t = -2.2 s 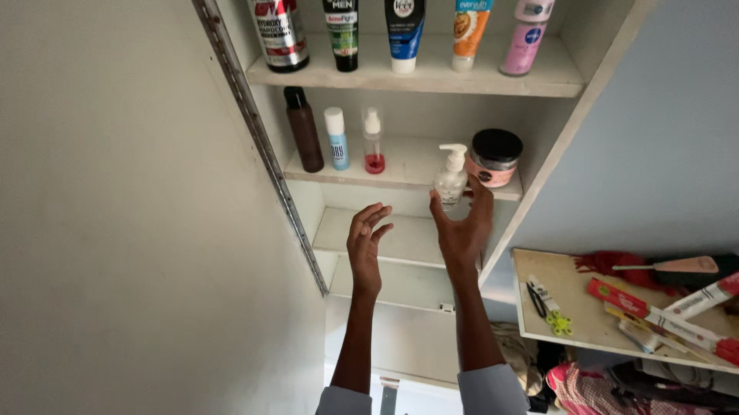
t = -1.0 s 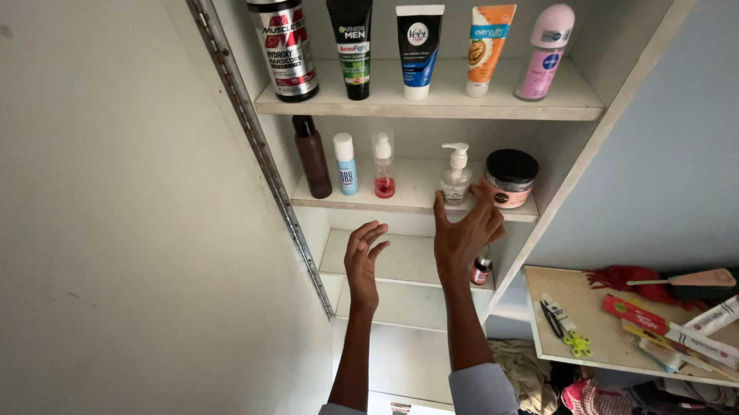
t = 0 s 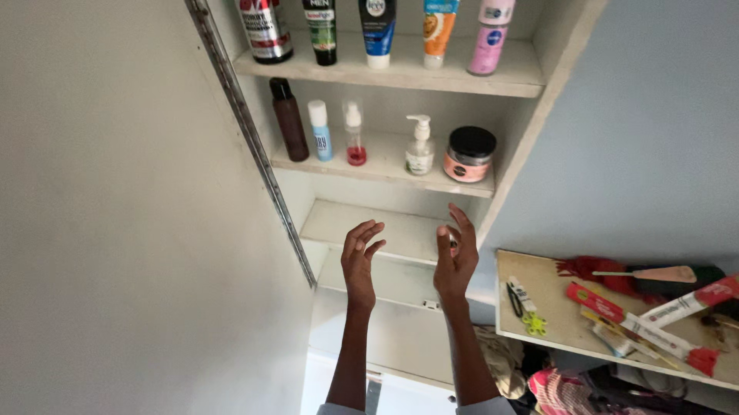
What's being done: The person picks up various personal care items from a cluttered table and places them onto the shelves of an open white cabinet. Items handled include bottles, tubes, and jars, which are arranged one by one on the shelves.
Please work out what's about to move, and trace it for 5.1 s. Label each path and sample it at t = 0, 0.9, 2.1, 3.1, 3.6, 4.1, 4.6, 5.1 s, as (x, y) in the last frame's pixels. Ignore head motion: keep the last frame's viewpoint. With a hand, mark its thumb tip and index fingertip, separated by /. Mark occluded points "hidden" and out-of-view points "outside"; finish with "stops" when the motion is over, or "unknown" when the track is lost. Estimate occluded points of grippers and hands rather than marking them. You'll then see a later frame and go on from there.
left hand: (361, 240)/(372, 221) (491, 358)/(495, 330) outside outside outside outside outside outside
right hand: (441, 226)/(452, 206) (617, 367)/(597, 330) outside outside outside outside outside outside

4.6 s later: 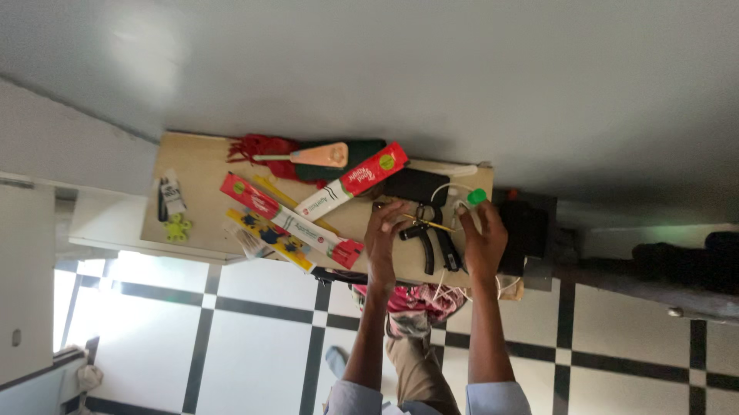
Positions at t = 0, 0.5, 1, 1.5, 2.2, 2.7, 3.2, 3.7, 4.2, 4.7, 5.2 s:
small green-capped sanitizer bottle: (469, 204) (389, 220) (167, 318) (66, 355) outside outside outside outside outside outside outside
left hand: (385, 221)/(396, 203) (277, 302)/(297, 253) outside outside outside outside outside outside outside outside outside
right hand: (461, 209)/(471, 195) (381, 243)/(391, 221) (135, 371)/(140, 336) outside/(19, 384) outside outside outside outside outside outside outside

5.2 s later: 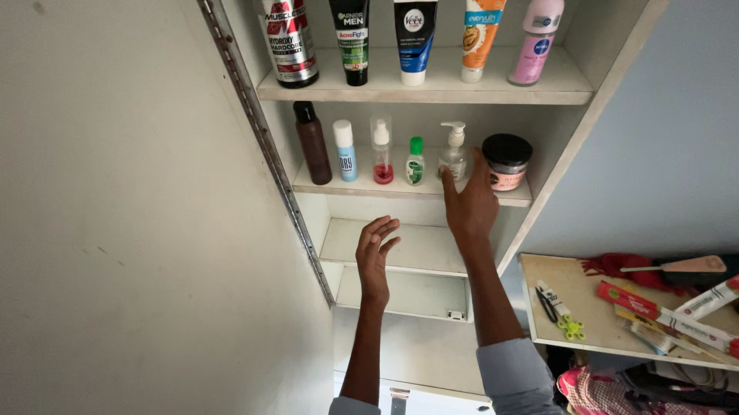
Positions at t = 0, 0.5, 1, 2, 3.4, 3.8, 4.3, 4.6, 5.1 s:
clear pump bottle: (453, 157) (455, 159) (455, 162) (460, 171) stops
left hand: (375, 234)/(387, 217) (377, 236)/(389, 219) (382, 238)/(394, 221) (424, 263)/(429, 245) (605, 414)/(597, 381) outside/(672, 389) outside outside (732, 385)/(717, 368)
right hand: (442, 170)/(477, 149) (443, 169)/(474, 151) (451, 178)/(475, 158) (524, 245)/(514, 231) outside/(691, 370) outside outside outside outside

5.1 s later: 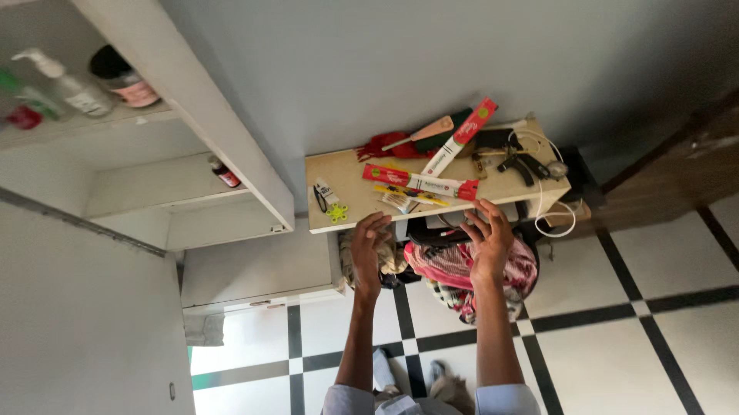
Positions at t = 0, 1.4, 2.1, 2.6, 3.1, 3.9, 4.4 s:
red and white incense packet: (420, 182) (413, 167) (415, 164) (414, 175) (405, 183) (350, 256) (267, 282)
left hand: (369, 228)/(380, 213) (368, 173)/(375, 164) (352, 173)/(362, 163) (340, 184)/(351, 169) (319, 214)/(328, 191) (263, 346)/(262, 309) (151, 405)/(156, 365)
right hand: (498, 212)/(484, 201) (457, 180)/(474, 159) (460, 172)/(464, 170) (466, 175)/(469, 174) (474, 192)/(477, 190) (421, 255)/(424, 244) (339, 290)/(347, 271)

